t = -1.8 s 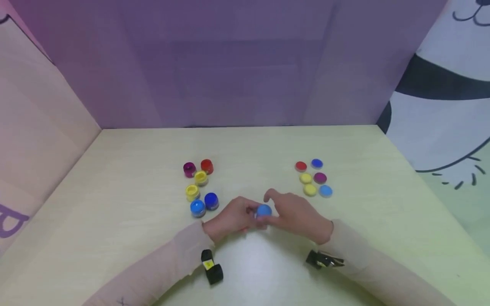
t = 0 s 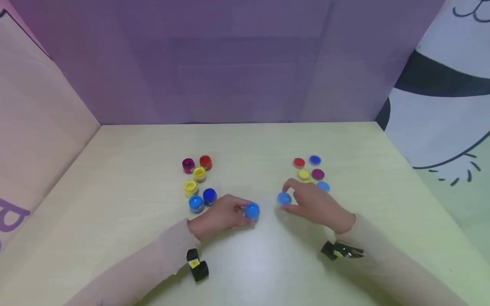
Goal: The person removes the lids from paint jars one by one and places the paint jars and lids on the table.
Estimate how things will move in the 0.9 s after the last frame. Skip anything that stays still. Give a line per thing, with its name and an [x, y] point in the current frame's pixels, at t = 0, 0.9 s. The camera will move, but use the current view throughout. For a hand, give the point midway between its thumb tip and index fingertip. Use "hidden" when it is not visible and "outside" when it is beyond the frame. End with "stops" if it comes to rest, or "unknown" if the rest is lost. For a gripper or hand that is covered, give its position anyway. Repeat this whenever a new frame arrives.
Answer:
light blue paint jar: [252, 212] [235, 216]
light blue jar lid: [284, 199] [308, 206]
left hand: [258, 214] [240, 218]
right hand: [284, 201] [307, 207]

